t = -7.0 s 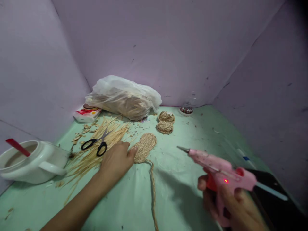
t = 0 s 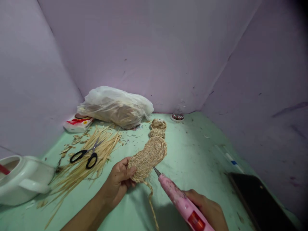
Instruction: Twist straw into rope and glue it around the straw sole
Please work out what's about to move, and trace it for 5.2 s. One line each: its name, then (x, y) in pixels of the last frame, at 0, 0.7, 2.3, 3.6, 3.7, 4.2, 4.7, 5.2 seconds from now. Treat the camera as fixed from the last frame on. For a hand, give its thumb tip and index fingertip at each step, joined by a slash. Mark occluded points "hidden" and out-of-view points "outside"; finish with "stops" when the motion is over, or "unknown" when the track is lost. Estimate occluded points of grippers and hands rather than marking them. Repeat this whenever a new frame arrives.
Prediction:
pink hot glue gun: hidden (188, 204) hidden (198, 200) (197, 199) (195, 153) (192, 152) (189, 151)
coiled straw sole with rope tail: (147, 159) (147, 159) (147, 159) (147, 160) (145, 158) (136, 152) (144, 154) (148, 180)
left hand: (139, 168)/(139, 163) (139, 168)/(139, 163) (139, 168)/(140, 162) (139, 169)/(139, 162) (138, 168)/(137, 160) (131, 165)/(130, 159) (135, 165)/(135, 160) (144, 187)/(142, 181)

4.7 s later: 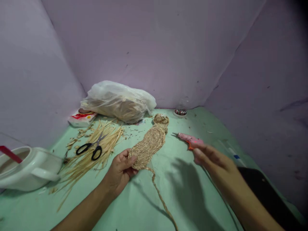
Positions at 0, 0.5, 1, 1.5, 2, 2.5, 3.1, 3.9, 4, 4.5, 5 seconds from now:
coiled straw sole with rope tail: (147, 147) (150, 171) (151, 169) (153, 169) stops
left hand: (139, 157)/(138, 153) (147, 177)/(144, 172) (142, 190)/(150, 170) (147, 191)/(148, 175) (147, 186)/(147, 174) (151, 183)/(151, 162) (151, 183)/(150, 161) (153, 182)/(151, 162) (151, 184)/(152, 162) (152, 183)/(152, 170) (154, 181)/(153, 171)

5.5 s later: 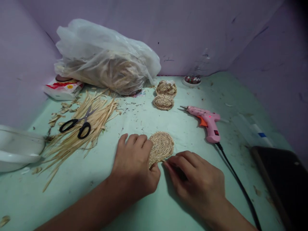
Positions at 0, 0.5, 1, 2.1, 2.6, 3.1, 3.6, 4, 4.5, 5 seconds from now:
left hand: (153, 162)/(152, 152) (150, 160)/(153, 152) (151, 161)/(153, 159) (152, 159)/(153, 139) (151, 158)/(154, 146) (152, 158)/(151, 162) (152, 159)/(153, 163) (147, 158)/(150, 154) (147, 157)/(146, 163) (144, 160)/(156, 147)
right hand: (169, 163)/(169, 165) (178, 162)/(174, 163) (175, 161)/(172, 163) (173, 157)/(173, 140) (172, 158)/(172, 142) (171, 157)/(173, 142) (172, 158)/(173, 143) (171, 161)/(172, 146) (176, 164)/(175, 162) (179, 154)/(172, 143)

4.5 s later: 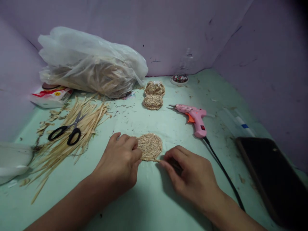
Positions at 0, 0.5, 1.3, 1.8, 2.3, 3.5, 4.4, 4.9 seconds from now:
coiled straw sole with rope tail: (143, 148) (144, 149) (175, 169) (189, 145) (175, 169) (175, 163) (183, 158) (184, 161)
black-handled scissors: (73, 127) (73, 127) (73, 127) (73, 127) (74, 125) (118, 142) (112, 139) (119, 145)
left hand: (138, 157)/(137, 163) (134, 161)/(146, 147) (153, 191)/(160, 164) (60, 136)/(64, 135) (72, 138)/(72, 136) (117, 154)/(113, 147) (103, 152)/(109, 145) (111, 155)/(117, 144)
right hand: (165, 162)/(164, 160) (168, 152)/(161, 142) (194, 163)/(173, 154) (187, 151)/(185, 143) (178, 152)/(173, 149) (180, 148)/(173, 142) (189, 147)/(185, 137) (192, 145)/(186, 140)

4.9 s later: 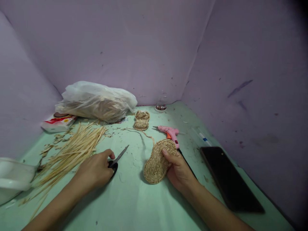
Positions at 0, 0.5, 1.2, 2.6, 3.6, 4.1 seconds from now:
coiled straw sole with rope tail: (159, 162) (159, 163) (160, 166) (160, 168) (159, 168) (150, 166)
black-handled scissors: (115, 162) (123, 158) (142, 171) (139, 176) (140, 176) (75, 144)
left hand: (108, 167)/(113, 159) (124, 164)/(126, 154) (136, 191)/(143, 161) (140, 198)/(153, 185) (133, 198)/(149, 188) (73, 142)/(77, 150)
right hand: (162, 150)/(161, 148) (162, 149)/(160, 147) (160, 159)/(157, 153) (155, 168)/(154, 162) (155, 167)/(154, 164) (153, 153)/(153, 149)

